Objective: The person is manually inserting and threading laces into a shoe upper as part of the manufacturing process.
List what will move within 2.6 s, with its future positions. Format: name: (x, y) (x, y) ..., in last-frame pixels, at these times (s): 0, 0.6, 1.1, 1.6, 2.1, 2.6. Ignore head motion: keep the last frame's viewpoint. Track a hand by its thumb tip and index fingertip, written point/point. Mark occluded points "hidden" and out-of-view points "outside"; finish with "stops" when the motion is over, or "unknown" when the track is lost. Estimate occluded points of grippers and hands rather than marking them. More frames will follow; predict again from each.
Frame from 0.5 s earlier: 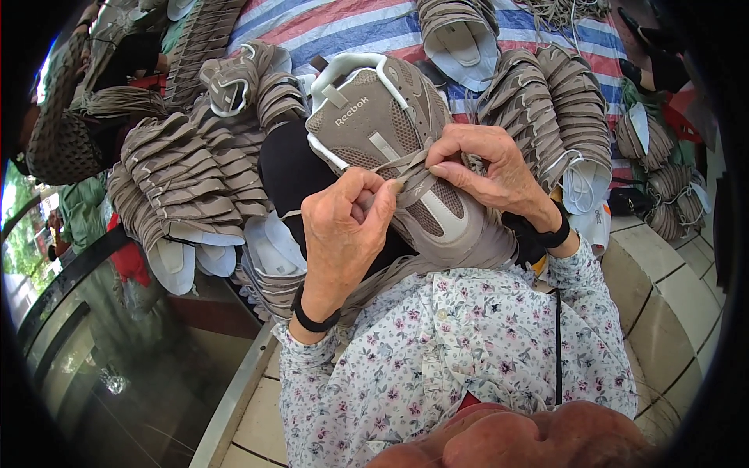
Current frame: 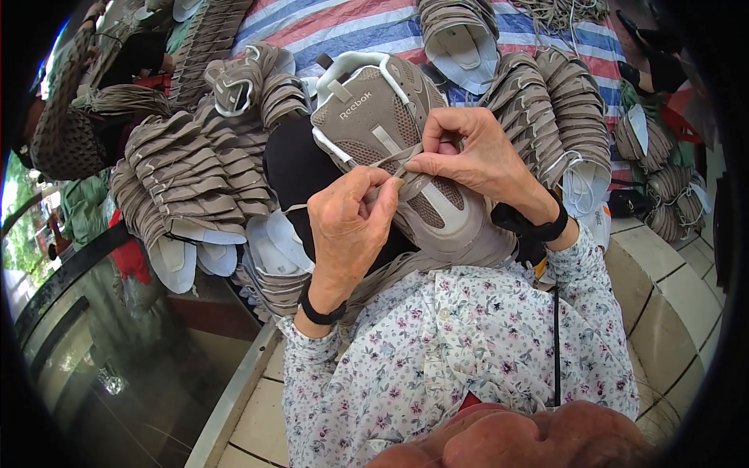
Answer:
flat taupe shoelace: (406, 168) (404, 160) (404, 145) (398, 147) (394, 148) (388, 148)
left hand: (395, 182)/(388, 179) (378, 187)/(371, 190) (368, 165)/(361, 140) (366, 155)/(361, 148) stops
right hand: (417, 162)/(438, 158) (436, 126)/(434, 119) (451, 53)/(439, 43) (433, 149)/(436, 142) (429, 151)/(427, 138) (424, 155)/(426, 141)

